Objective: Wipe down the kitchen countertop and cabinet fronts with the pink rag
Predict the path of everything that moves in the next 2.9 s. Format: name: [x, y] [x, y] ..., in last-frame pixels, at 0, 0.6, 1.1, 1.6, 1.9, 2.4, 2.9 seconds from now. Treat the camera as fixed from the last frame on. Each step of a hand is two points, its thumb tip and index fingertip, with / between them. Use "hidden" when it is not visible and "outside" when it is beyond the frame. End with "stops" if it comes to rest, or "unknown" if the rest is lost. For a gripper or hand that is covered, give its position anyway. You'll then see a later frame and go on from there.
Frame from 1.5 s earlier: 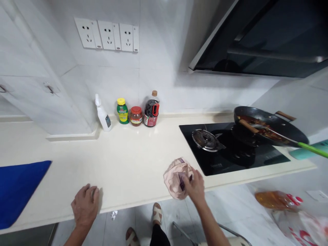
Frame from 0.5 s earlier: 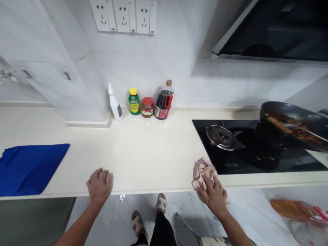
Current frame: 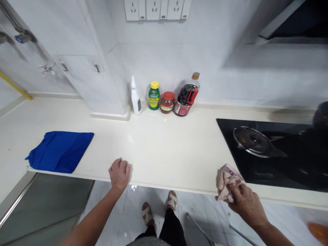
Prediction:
pink rag: [227, 183] [126, 168] [156, 158] [126, 137] [111, 132] [98, 131] [120, 143]
left hand: [127, 166]/[127, 163] [119, 169]/[119, 162] [113, 177]/[112, 170] [121, 179]/[115, 169] [124, 180]/[115, 170] stops
right hand: [231, 197]/[227, 184] [128, 185]/[122, 172] [155, 166]/[156, 157] [127, 144]/[126, 136] [113, 136]/[112, 129] [100, 135]/[97, 130] [124, 148]/[120, 142]

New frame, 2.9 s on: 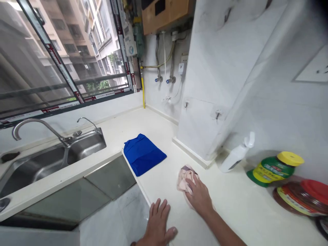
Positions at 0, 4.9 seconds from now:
left hand: [173, 230]/[170, 206] [128, 195]/[130, 190]

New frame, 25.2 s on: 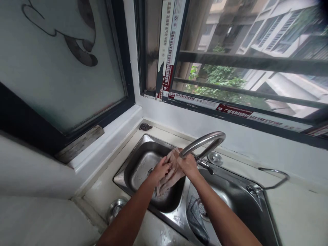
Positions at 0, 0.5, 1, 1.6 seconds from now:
pink rag: [171, 171] [171, 162] [183, 166] [176, 165]
left hand: [173, 164]/[170, 158] [178, 178]/[166, 158] [176, 175]/[172, 164] [177, 169]/[175, 153]
right hand: [174, 151]/[174, 157] [167, 153]/[168, 160] [202, 157]/[194, 159] [206, 176]/[204, 171]

